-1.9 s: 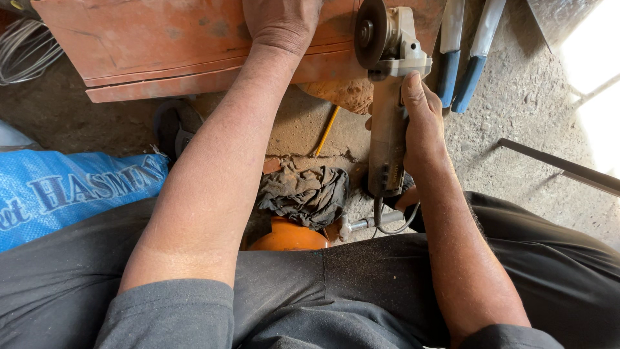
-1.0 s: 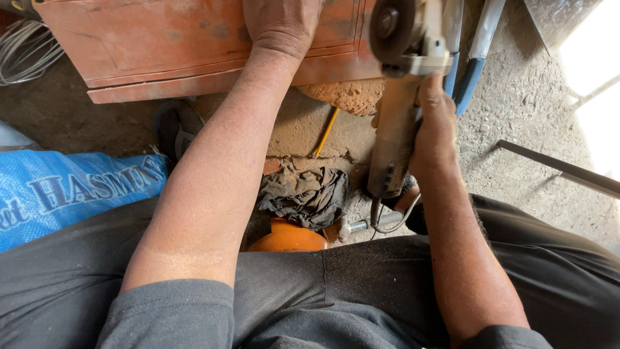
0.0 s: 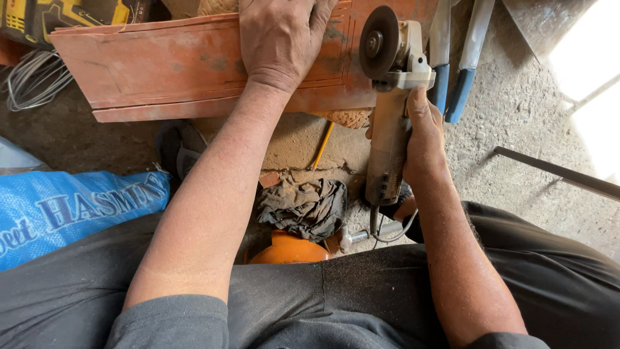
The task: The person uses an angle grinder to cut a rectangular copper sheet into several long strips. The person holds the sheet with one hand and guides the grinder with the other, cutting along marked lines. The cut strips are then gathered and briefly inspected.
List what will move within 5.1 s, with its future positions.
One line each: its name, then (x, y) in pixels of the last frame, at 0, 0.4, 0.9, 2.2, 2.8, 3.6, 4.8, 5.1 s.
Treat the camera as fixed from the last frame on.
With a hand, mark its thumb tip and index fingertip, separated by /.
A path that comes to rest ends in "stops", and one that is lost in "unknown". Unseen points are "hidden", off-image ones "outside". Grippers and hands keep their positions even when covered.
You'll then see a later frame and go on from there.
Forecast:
angle grinder: (391, 111) (390, 111) (390, 110) (387, 110) (386, 110) (386, 110) (387, 102) (391, 98)
left hand: outside/(311, 9) outside outside (328, 4)/(307, 10) (332, 2)/(312, 4) (334, 3)/(313, 4) (336, 2)/(319, 3) (336, 1)/(318, 4)
right hand: (424, 86)/(384, 99) (423, 86)/(384, 97) (424, 86)/(385, 95) (417, 83)/(382, 96) (415, 83)/(382, 91) (413, 84)/(386, 87) (412, 74)/(385, 81) (427, 72)/(391, 83)

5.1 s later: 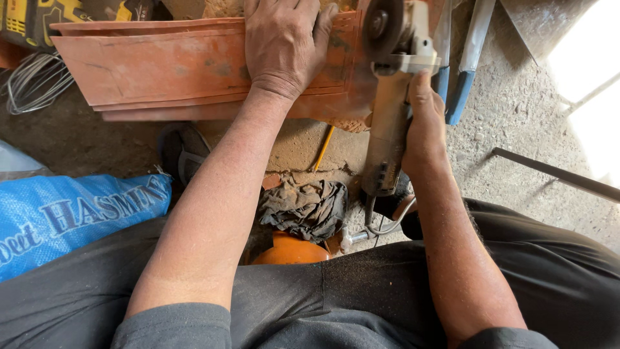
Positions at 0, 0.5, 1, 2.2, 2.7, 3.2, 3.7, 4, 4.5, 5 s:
angle grinder: (392, 99) (388, 103) (384, 108) (394, 99) (405, 100) (413, 102) (412, 103) (397, 107) (388, 102) (394, 99)
rectangular copper sheet: (216, 64) (215, 63) (214, 63) (215, 58) (214, 69) (283, 56) (295, 86) (300, 82) (301, 80) (301, 90)
left hand: (338, 2)/(320, 5) (336, 4)/(320, 5) (338, 2)/(321, 3) (341, 2)/(325, 3) outside/(295, 3) outside outside outside (284, 4)/outside outside
right hand: (429, 73)/(392, 84) (422, 80)/(385, 91) (414, 81)/(381, 91) (431, 81)/(394, 87) (449, 81)/(404, 84) (461, 82)/(408, 83) (460, 82)/(406, 83) (439, 84)/(388, 89) (427, 78)/(376, 87) (432, 76)/(382, 83)

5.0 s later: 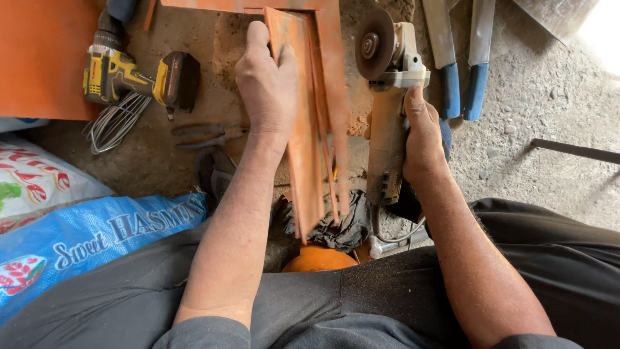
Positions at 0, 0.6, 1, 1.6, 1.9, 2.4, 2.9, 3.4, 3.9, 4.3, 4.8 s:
angle grinder: (389, 111) (387, 118) (387, 114) (389, 112) (392, 112) (391, 112) (391, 112) (369, 107) (365, 104) (368, 103) (375, 101)
rectangular copper sheet: (306, 116) (300, 113) (303, 121) (311, 121) (311, 123) (310, 124) (314, 123) stops
left hand: (286, 43)/(274, 47) (278, 54)/(270, 66) (296, 55)/(282, 53) (293, 72)/(285, 65) (293, 85)/(287, 67) (293, 101)/(285, 79) (297, 113)/(289, 99) (302, 129)/(300, 117) (296, 123)/(298, 118) stops
right hand: (417, 87)/(380, 99) (415, 90)/(375, 106) (416, 88)/(377, 101) (423, 87)/(379, 99) (426, 86)/(383, 96) (428, 86)/(381, 99) (428, 85)/(381, 96) (399, 81)/(362, 93) (398, 74)/(358, 86) (402, 72)/(362, 87) (410, 73)/(368, 87)

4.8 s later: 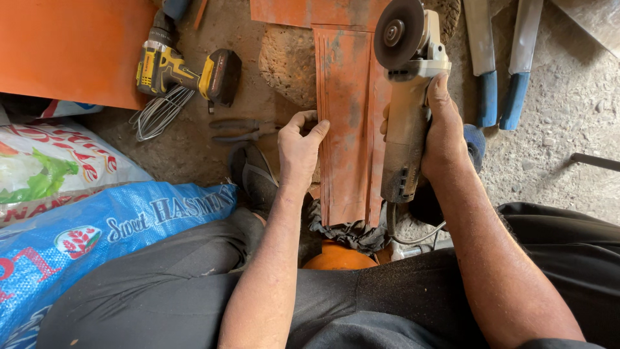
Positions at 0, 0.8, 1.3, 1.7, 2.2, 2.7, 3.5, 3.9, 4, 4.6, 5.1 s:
angle grinder: (407, 102) (406, 105) (404, 105) (408, 103) (413, 101) (420, 102) (418, 113) (405, 110) stops
left hand: (327, 120)/(324, 114) (332, 120)/(329, 113) (336, 121)/(334, 120) (337, 120)/(335, 118) (334, 120)/(335, 116) (340, 122)/(328, 126) (331, 108)/(325, 112) stops
right hand: (447, 75)/(400, 88) (444, 78)/(399, 92) (443, 77)/(399, 90) (451, 74)/(403, 85) (458, 74)/(408, 84) (465, 79)/(415, 89) (453, 85)/(413, 99) (431, 83)/(401, 99) (428, 82)/(399, 99) (425, 83)/(398, 99) (422, 85)/(397, 98)

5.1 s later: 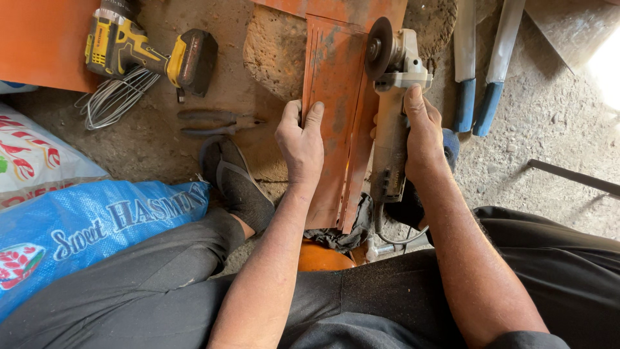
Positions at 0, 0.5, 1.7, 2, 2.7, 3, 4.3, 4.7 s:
angle grinder: (392, 111) (392, 111) (440, 112) (423, 111) (401, 109) (405, 107) (363, 103) (360, 103)
rectangular copper sheet: (335, 121) (332, 129) (338, 108) (339, 109) (341, 109) (342, 109) (337, 119) (337, 119)
left hand: (320, 103)/(316, 109) (317, 101)/(313, 104) (322, 91)/(322, 94) (326, 95)/(322, 90) (326, 93)/(320, 92) (326, 92)/(320, 94) (328, 92)/(324, 95) (328, 93)/(324, 97)
right hand: (416, 86)/(387, 96) (417, 87)/(387, 96) (494, 97)/(440, 89) (473, 94)/(420, 90) (443, 88)/(391, 98) (446, 85)/(395, 92) (388, 78)/(357, 88) (384, 77)/(354, 86)

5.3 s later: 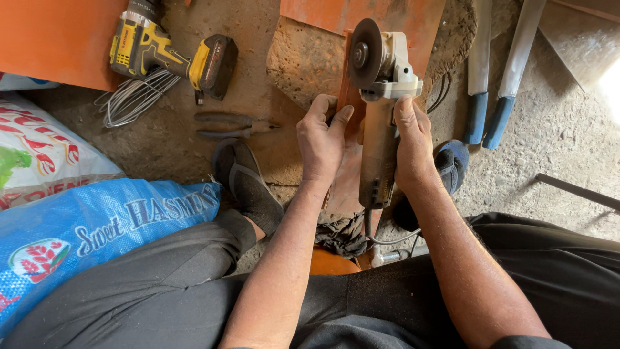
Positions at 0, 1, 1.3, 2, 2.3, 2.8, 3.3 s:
angle grinder: (380, 117) (383, 110) (414, 103) (412, 115) (405, 117) (391, 117) (388, 116)
rectangular copper sheet: (354, 134) (356, 129) (362, 123) (362, 121) (363, 122) (359, 125) (357, 127)
right hand: (410, 97)/(379, 96) (420, 85)/(387, 88) (463, 86)/(413, 86) (459, 100)/(414, 94) (445, 101)/(402, 104) (425, 97)/(386, 105) (417, 96)/(382, 98)

